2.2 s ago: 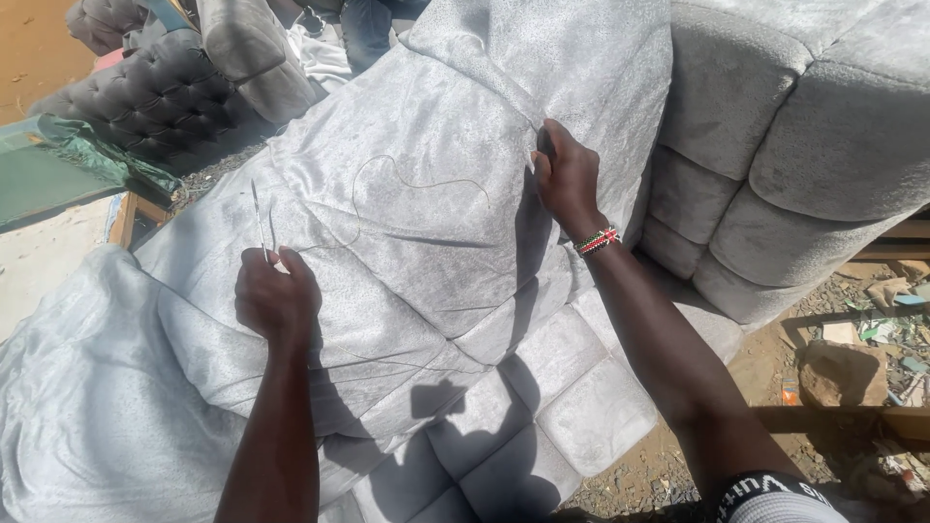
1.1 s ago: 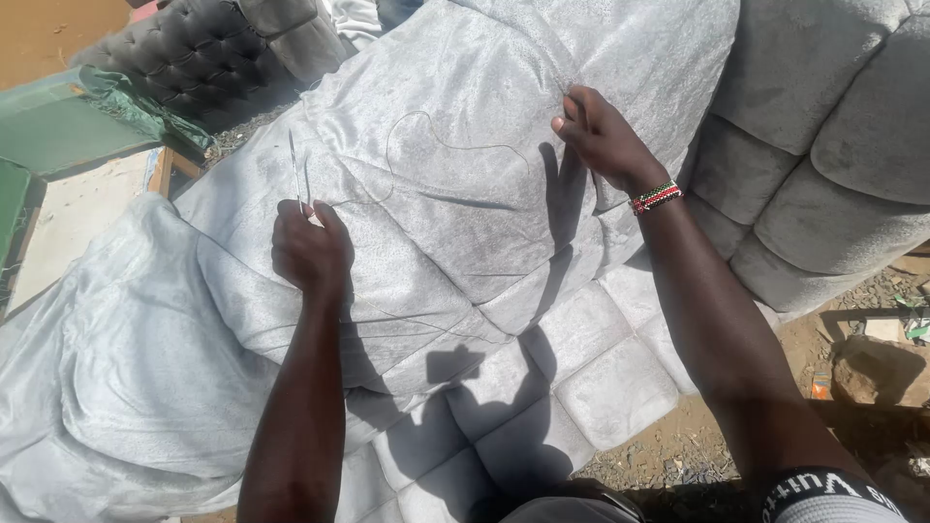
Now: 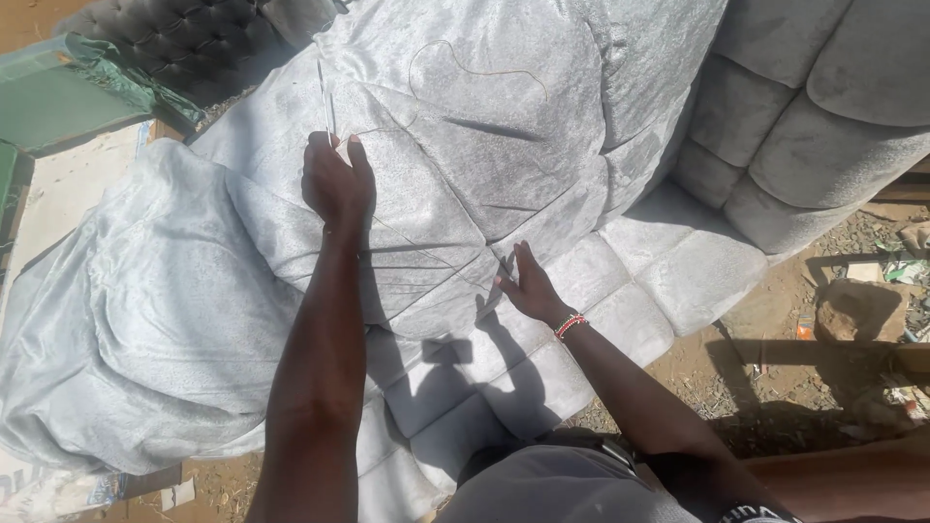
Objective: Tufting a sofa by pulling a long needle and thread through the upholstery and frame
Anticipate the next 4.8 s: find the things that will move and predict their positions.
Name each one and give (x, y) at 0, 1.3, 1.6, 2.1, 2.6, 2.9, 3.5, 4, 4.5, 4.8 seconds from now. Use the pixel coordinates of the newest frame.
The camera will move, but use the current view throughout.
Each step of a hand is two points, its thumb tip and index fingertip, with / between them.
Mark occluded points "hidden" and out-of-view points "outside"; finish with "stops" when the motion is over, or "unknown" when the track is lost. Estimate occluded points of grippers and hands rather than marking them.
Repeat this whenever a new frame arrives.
long metal upholstery needle: (498, 260) (517, 292) (509, 286) (515, 286) (511, 288) (513, 285) (531, 315) (505, 281) (502, 274) (502, 274)
thin dark thread: (458, 65) hidden (204, 249) (220, 200) (222, 200) (224, 193) (217, 214) (215, 202) (206, 229) (311, 280)
left hand: (349, 142)/(335, 147) (36, 257)/(48, 233) (276, 134)/(266, 133) (331, 137)/(314, 146) (335, 139)/(315, 141) (336, 141)/(314, 141) (335, 141)/(314, 144) (343, 139)/(317, 140) (345, 164)/(341, 164) (556, 412)/(548, 408)
right hand: (493, 279)/(515, 244) (543, 321)/(534, 330) (531, 309)/(523, 317) (536, 306)/(534, 315) (529, 302)/(527, 311) (533, 292)/(530, 304) (501, 282)/(492, 280) (518, 297)/(512, 306) (517, 277)/(520, 261) (510, 388)/(487, 381)

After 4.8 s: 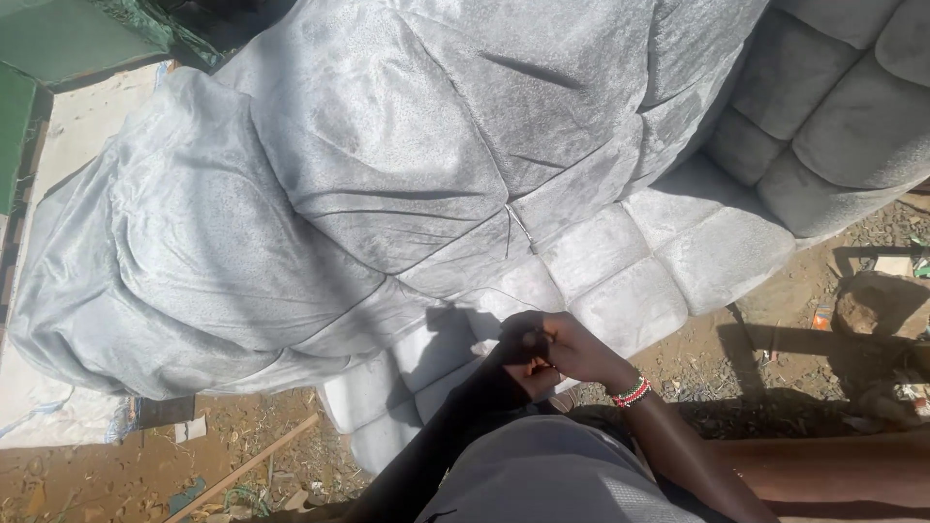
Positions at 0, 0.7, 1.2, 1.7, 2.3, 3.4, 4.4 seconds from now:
thin dark thread: (331, 207) (564, 342) (561, 338) (553, 309) (535, 251) (529, 252) (528, 255)
left hand: (568, 360)/(560, 356) (545, 336)/(544, 329) (550, 307)/(553, 312) (539, 295)/(537, 309) (357, 75)/(334, 77) stops
right hand: (525, 332)/(502, 324) (596, 289)/(585, 295) (558, 303)/(555, 297) (547, 307)/(544, 308) (533, 254)/(534, 256) (527, 252)/(532, 246) (527, 249)/(532, 247)

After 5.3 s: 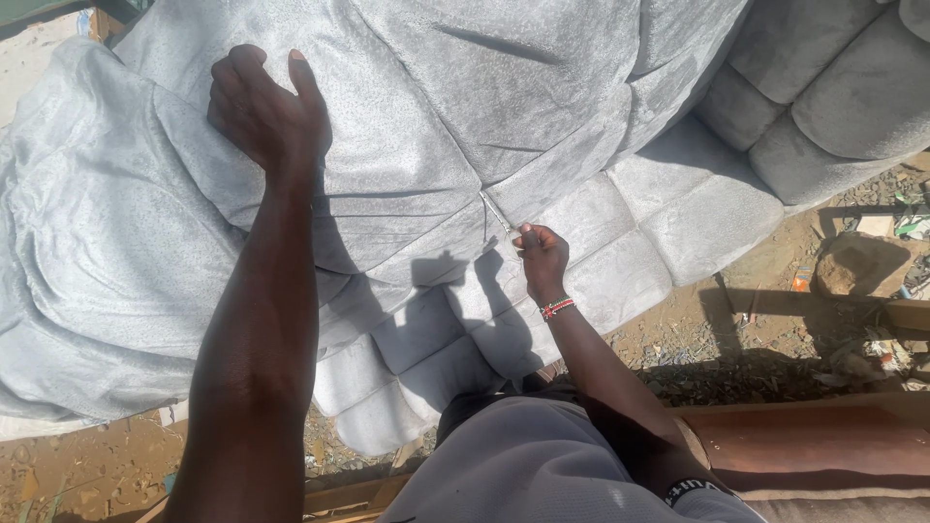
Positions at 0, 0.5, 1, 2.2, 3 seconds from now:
thin dark thread: (517, 235) (641, 258) (736, 303) (401, 211) hidden
left hand: (289, 55)/(264, 63) (303, 73)/(288, 74) (531, 233)/(516, 221) (287, 129)/(293, 146) (327, 133)/(308, 143)
right hand: (526, 223)/(520, 235) (775, 277)/(759, 301) outside (501, 221)/(495, 233) (459, 250)/(456, 240)

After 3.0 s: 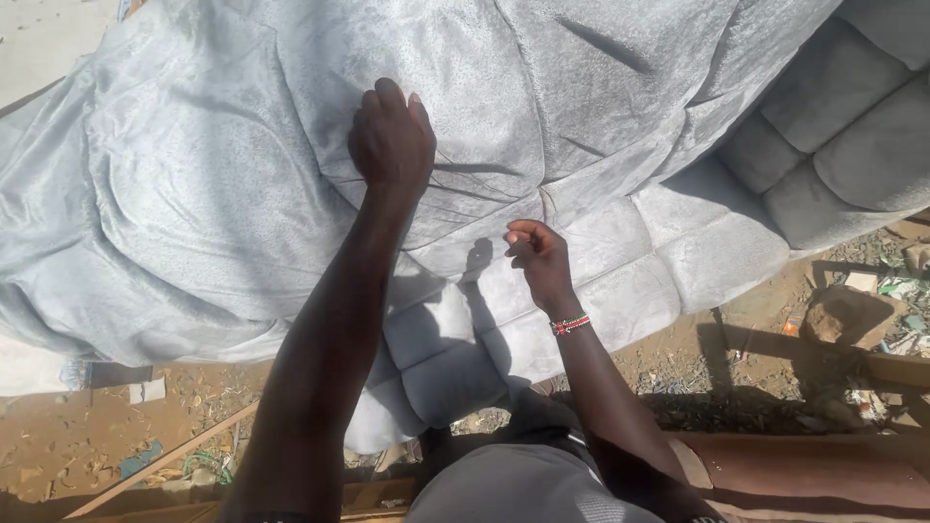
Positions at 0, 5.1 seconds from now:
left hand: (417, 107)/(399, 113) (380, 138)/(387, 134)
right hand: (509, 240)/(508, 231) (252, 220)/(240, 230)

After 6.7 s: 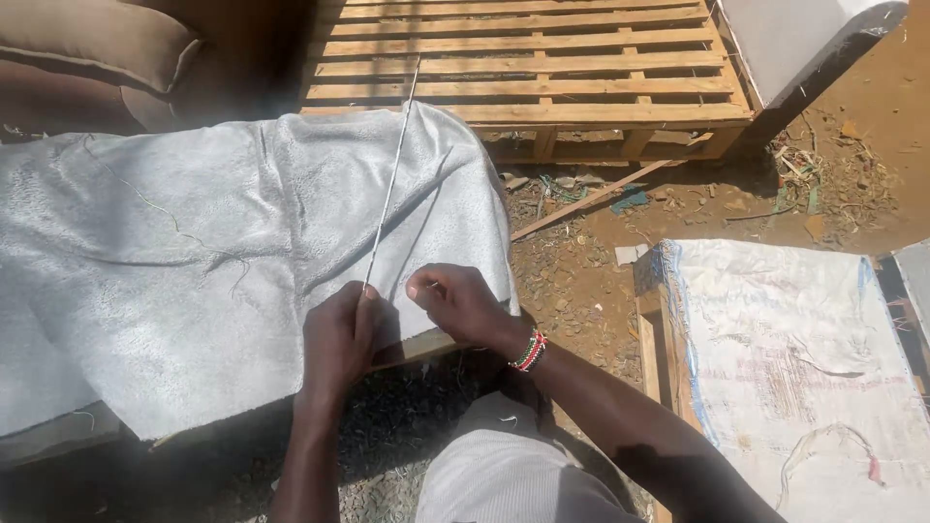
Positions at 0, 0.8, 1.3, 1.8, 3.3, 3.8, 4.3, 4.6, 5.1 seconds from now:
long metal upholstery needle: (391, 182) (611, 80) (543, 16) (392, 37) (64, 188) (62, 205) (57, 143) (29, 139) (37, 161)
thin dark thread: (177, 225) (177, 225) (177, 225) (177, 225) hidden hidden (113, 176) (125, 190) (81, 197)
left hand: (368, 290)/(362, 323) (569, 135)/(556, 152) (327, 124)/(317, 154) (333, 116)/(324, 152) outside outside outside outside outside
right hand: (410, 288)/(415, 300) (582, 138)/(578, 151) (574, 19)/(599, 15) (423, 23)/(427, 38) (102, 178)/(95, 196) (109, 186)/(102, 199) (70, 195)/(74, 193) (47, 190)/(55, 190) (59, 259)/(76, 255)

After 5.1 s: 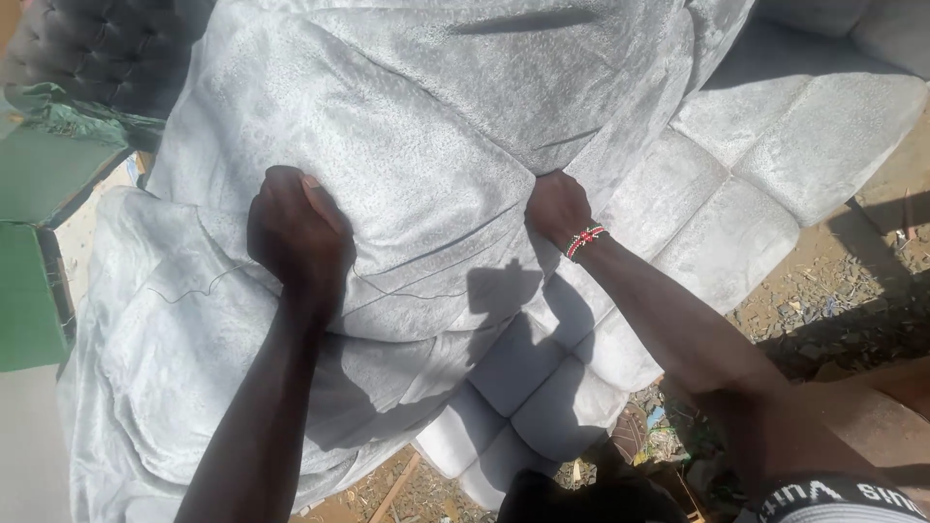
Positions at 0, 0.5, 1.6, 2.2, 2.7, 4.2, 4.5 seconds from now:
long metal upholstery needle: (637, 256) (607, 239) (570, 221) stops
thin dark thread: (240, 272) (225, 291) (203, 303) (432, 356) (619, 398) (597, 234) (595, 234)
left hand: (301, 178)/(304, 192) (306, 188)/(309, 201) (310, 183)/(308, 198) (577, 431)/(588, 441) (606, 397)/(594, 380) (321, 219)/(233, 228) (322, 220)/(235, 228)
right hand: (532, 183)/(543, 196) (661, 275)/(653, 273) (623, 444)/(622, 431) (567, 420)/(542, 398) (616, 400)/(603, 382) (592, 226)/(592, 228) (589, 229)/(590, 231)

